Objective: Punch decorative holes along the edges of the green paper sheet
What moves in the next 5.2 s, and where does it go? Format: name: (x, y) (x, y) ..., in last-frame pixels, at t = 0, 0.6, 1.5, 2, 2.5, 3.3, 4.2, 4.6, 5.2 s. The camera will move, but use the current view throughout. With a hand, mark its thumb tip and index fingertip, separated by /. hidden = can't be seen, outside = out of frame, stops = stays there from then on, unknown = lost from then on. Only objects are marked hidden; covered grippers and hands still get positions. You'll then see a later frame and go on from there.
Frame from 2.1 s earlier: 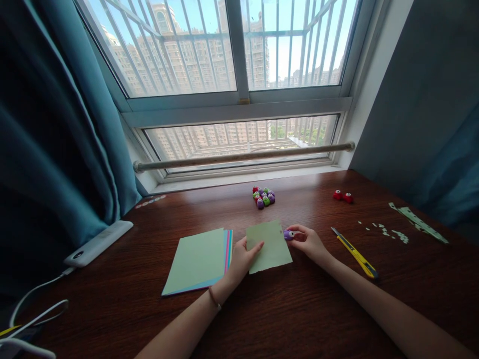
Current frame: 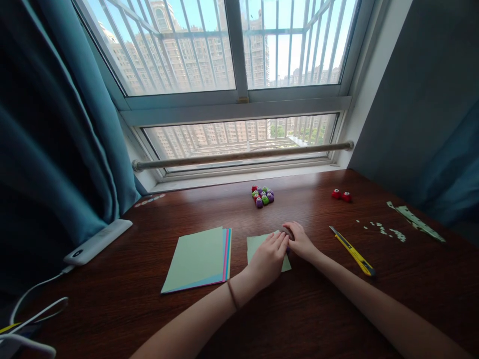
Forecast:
green paper sheet: (262, 247) (262, 247) (258, 251) (261, 251) (264, 253) (264, 255) (267, 259) stops
purple craft punch: (285, 235) (285, 236) (270, 225) (273, 226) (275, 228) (275, 230) (328, 195) (337, 199) (337, 200)
tiny green paper cutout: hidden hidden (280, 245) (280, 246) (307, 228) (346, 202) hidden hidden hidden
left hand: (284, 256)/(291, 240) (283, 256)/(288, 251) (269, 223)/(272, 230) (271, 226)/(271, 232) (274, 229)/(273, 232) (277, 231)/(276, 233) (282, 242)/(279, 235) (282, 242)/(279, 237) (258, 251)/(249, 248)
right hand: (286, 238)/(282, 228) (287, 239)/(282, 229) (283, 240)/(283, 240) (281, 245)/(282, 243) (287, 238)/(286, 240) (348, 203)/(349, 203) (327, 198)/(330, 196) (336, 201)/(340, 198) (292, 199)/(292, 198)

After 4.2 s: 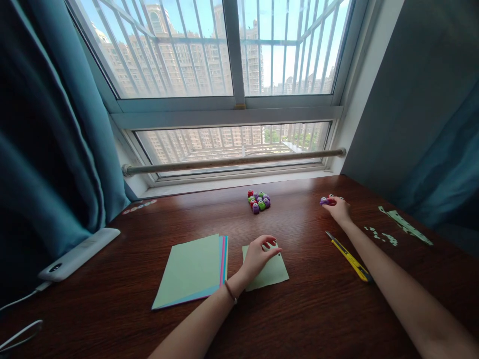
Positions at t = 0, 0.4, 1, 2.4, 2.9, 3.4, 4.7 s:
green paper sheet: (269, 270) (269, 270) (269, 270) (260, 252) (262, 253) (262, 254) (262, 258)
purple craft punch: (324, 201) (333, 205) stops
purple craft punch: (267, 202) (267, 202) (267, 202) (284, 242) (284, 244) (284, 244) (280, 257)
left hand: (281, 250)/(277, 242) (281, 250)/(277, 244) (256, 260)/(247, 257) (245, 255)/(242, 261) (246, 257)/(244, 261) stops
right hand: (323, 204)/(326, 202) (332, 207)/(335, 204) (289, 205)/(289, 204) (284, 250)/(285, 240) (285, 250)/(286, 241) (285, 251)/(285, 242) (282, 261)/(278, 253)

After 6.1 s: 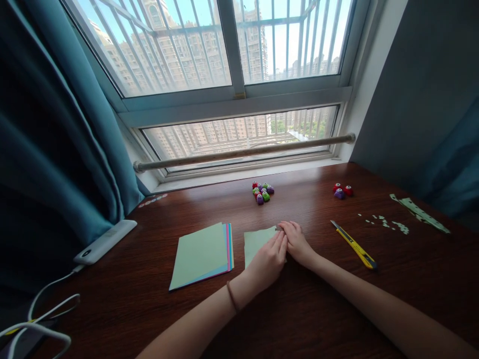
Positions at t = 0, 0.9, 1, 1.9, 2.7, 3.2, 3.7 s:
green paper sheet: (260, 244) (254, 241) (258, 248) (259, 247) (259, 247) (258, 255) (258, 255)
purple craft punch: hidden (275, 238) (270, 234) (276, 238) (283, 240) (355, 197) hidden
tiny green paper cutout: hidden (279, 248) (279, 248) (336, 204) hidden hidden hidden
left hand: (282, 256)/(290, 238) (276, 238)/(275, 236) (269, 232)/(272, 233) (278, 240)/(276, 235) (282, 246)/(276, 234) (287, 257)/(287, 256) (278, 287)/(281, 279)
right hand: (285, 237)/(278, 227) (288, 228)/(284, 225) (283, 237)/(282, 236) (339, 203)/(338, 202) (288, 241)/(282, 239) (354, 199)/(358, 197) unknown

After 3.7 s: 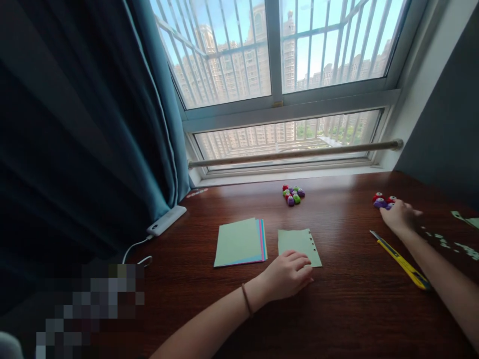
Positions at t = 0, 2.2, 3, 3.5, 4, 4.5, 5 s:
green paper sheet: (298, 245) (298, 245) (298, 245) (298, 245) (296, 248) (289, 235) (295, 235)
red craft punch: (287, 197) (287, 197) (287, 197) (287, 197) (294, 199) (303, 201) (320, 233)

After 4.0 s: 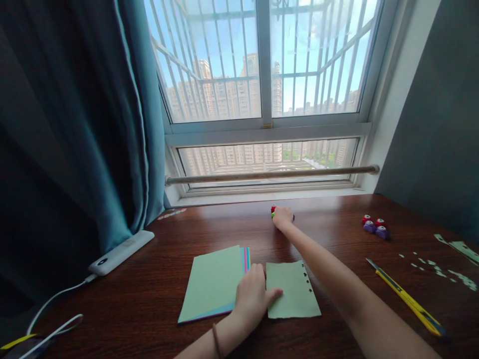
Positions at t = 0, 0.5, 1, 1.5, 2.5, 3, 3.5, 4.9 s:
green paper sheet: (292, 289) (283, 271) (290, 272) (291, 274) (291, 274) (294, 278) (294, 280) (290, 282)
red craft punch: (286, 223) (296, 226) (318, 266) (317, 269) (314, 278) (315, 281) (315, 284) (314, 295)
left hand: (277, 288)/(265, 279) (276, 271)/(276, 264) (280, 272)/(279, 266) (281, 273)/(280, 267) (281, 273)/(280, 266) (284, 275)/(282, 268) (284, 277)/(284, 272) (296, 308)/(305, 298)
right hand: (278, 213)/(277, 215) (298, 224)/(297, 222) (324, 267)/(318, 258) (320, 273)/(316, 266) (318, 283)/(311, 275) (317, 282)/(312, 276) (316, 287)/(312, 282) (318, 304)/(313, 295)

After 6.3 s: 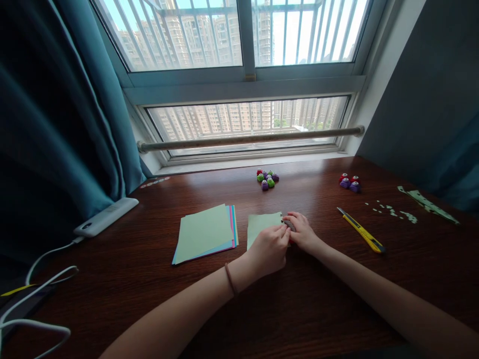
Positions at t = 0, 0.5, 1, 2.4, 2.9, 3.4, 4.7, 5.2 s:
red craft punch: (287, 234) (286, 233) (273, 218) (293, 212) (337, 184) hidden (342, 186) (342, 186)
purple craft punch: (265, 185) (265, 185) (265, 185) (265, 185) (265, 185) (265, 185) (292, 225) (296, 227)
left hand: (281, 250)/(294, 234) (288, 236)/(287, 230) (272, 217)/(274, 216) (284, 234)/(282, 216) (287, 249)/(292, 234) (287, 250)/(291, 237) (275, 232)/(281, 226) (253, 240)/(260, 232)
right hand: (288, 230)/(282, 220) (287, 220)/(287, 213) (284, 241)/(285, 240) (297, 220)/(295, 212) (335, 190)/(339, 187) (329, 183)/(336, 179) (297, 230)/(291, 218) (299, 232)/(291, 221)

